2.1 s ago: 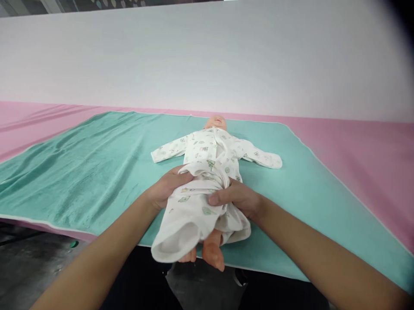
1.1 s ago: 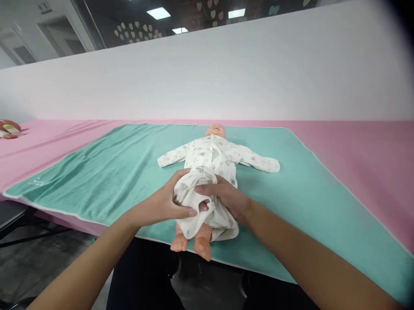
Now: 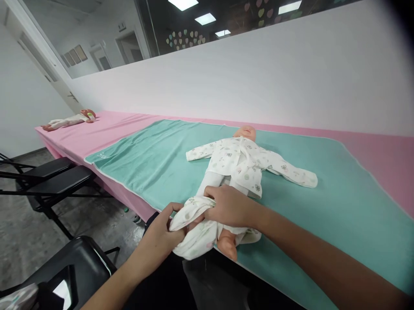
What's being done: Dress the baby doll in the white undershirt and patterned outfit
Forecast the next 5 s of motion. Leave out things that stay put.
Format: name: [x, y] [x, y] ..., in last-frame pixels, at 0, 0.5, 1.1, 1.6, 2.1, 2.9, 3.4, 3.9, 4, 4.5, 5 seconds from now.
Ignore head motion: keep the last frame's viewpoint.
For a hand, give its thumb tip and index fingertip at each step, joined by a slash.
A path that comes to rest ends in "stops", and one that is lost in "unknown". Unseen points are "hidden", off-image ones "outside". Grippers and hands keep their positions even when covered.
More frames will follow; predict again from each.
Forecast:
white patterned baby pants: [204, 230] [205, 231] [206, 225] [209, 224] [209, 224] [212, 206] [219, 207] [219, 207] [219, 207] [217, 210] [223, 204]
white patterned long-sleeved baby top: [238, 161] [238, 161] [238, 161] [238, 161] [238, 161] [238, 161] [237, 151] [238, 160] [234, 159] stops
baby doll: [233, 174] [232, 173] [232, 171] [231, 170] [231, 170] [232, 170] [234, 165] stops
left hand: [191, 229]/[192, 216] [195, 226]/[187, 208] [200, 218]/[191, 205] [198, 219]/[193, 198] [199, 221]/[195, 204] [190, 180]/[197, 168] [225, 164]/[230, 158] unknown
right hand: [206, 212]/[215, 208] [202, 219]/[208, 215] [204, 216]/[202, 209] [203, 214]/[199, 207] [207, 214]/[206, 205] [208, 195]/[214, 188] [242, 157]/[250, 161] [295, 171]/[302, 178] [293, 176]/[300, 178] [227, 213]/[241, 211] [233, 169]/[236, 158]

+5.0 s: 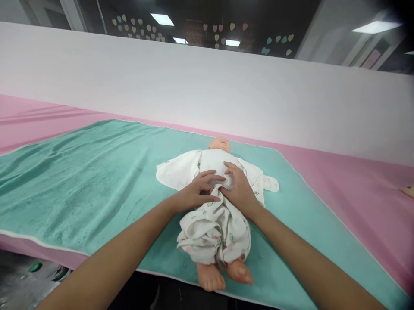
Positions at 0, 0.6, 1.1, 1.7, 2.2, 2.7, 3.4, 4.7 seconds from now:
white patterned baby pants: [215, 228] [208, 219] [213, 207] [213, 212] [220, 209] [218, 213] [222, 218] [222, 210]
left hand: [219, 198]/[210, 204] [198, 183]/[207, 168] [216, 161]/[216, 162] [200, 185]/[202, 181] [204, 180]/[203, 172] [206, 179]/[204, 167] [203, 187]/[207, 173] unknown
right hand: [221, 186]/[223, 173] [229, 189]/[224, 170] [243, 173]/[233, 168] [239, 176]/[234, 175] [236, 185]/[231, 171] [234, 183]/[231, 173] [241, 195]/[232, 180] [238, 183]/[233, 173]

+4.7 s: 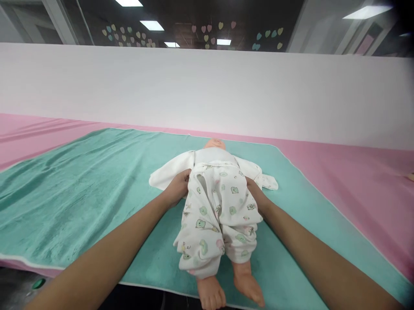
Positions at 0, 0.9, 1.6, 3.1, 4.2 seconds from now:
right hand: [232, 185]/[226, 175] [232, 176]/[230, 180] [231, 162]/[232, 170] [236, 180]/[231, 176] [235, 171]/[233, 172]

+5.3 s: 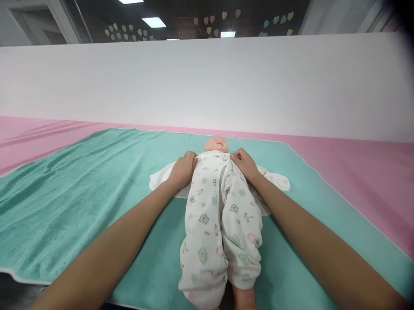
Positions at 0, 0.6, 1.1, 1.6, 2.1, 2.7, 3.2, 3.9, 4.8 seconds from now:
white patterned baby pants: [221, 217] [217, 221] [211, 231] [214, 244] [217, 234] [226, 267] [221, 223] [220, 217] [222, 225]
left hand: [197, 159]/[198, 162] [174, 265]/[179, 264] outside outside outside outside [201, 158]/[200, 159] [195, 160]/[197, 159] [197, 171]/[197, 166]
right hand: [231, 155]/[235, 159] [236, 305]/[234, 306] outside outside [260, 305]/outside unknown

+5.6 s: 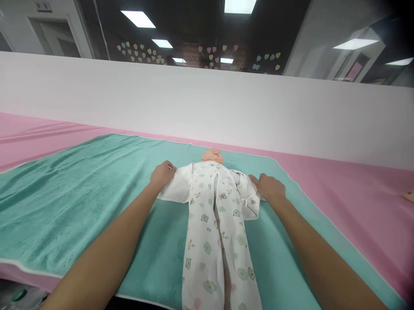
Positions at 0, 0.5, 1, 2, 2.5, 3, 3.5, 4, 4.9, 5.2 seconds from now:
left hand: [176, 167]/[173, 169] [179, 168]/[176, 172] [194, 165]/[196, 161] [214, 185]/[218, 175] [217, 191]/[222, 181] [218, 209]/[223, 181] [224, 207]/[210, 209] [209, 174]/[207, 182] [216, 164]/[215, 166] [216, 163]/[216, 166]
right hand: [251, 176]/[259, 185] [238, 161]/[240, 165] [232, 189]/[234, 180] [230, 173]/[226, 176] [211, 160]/[211, 164] [209, 156]/[212, 162] [217, 158]/[220, 162] [221, 155]/[226, 166] [221, 157]/[219, 162] [219, 159]/[218, 162]

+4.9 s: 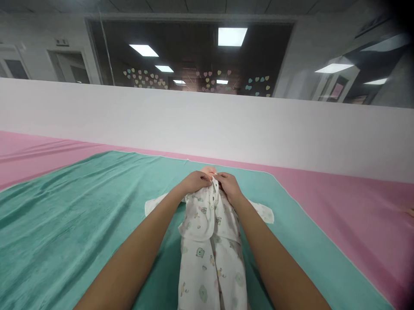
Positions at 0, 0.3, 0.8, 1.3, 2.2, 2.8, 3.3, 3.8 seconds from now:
left hand: [212, 184]/[210, 186] [211, 183]/[212, 186] [213, 179]/[212, 182] [213, 180]/[213, 181] [213, 180]/[213, 177] [213, 181]/[213, 181] [210, 180]/[210, 179] [212, 180]/[212, 181]
right hand: [216, 176]/[215, 181] [214, 179]/[214, 181] [217, 180]/[215, 181] [217, 180]/[215, 180] [216, 187]/[215, 185] [216, 182]/[214, 182] stops

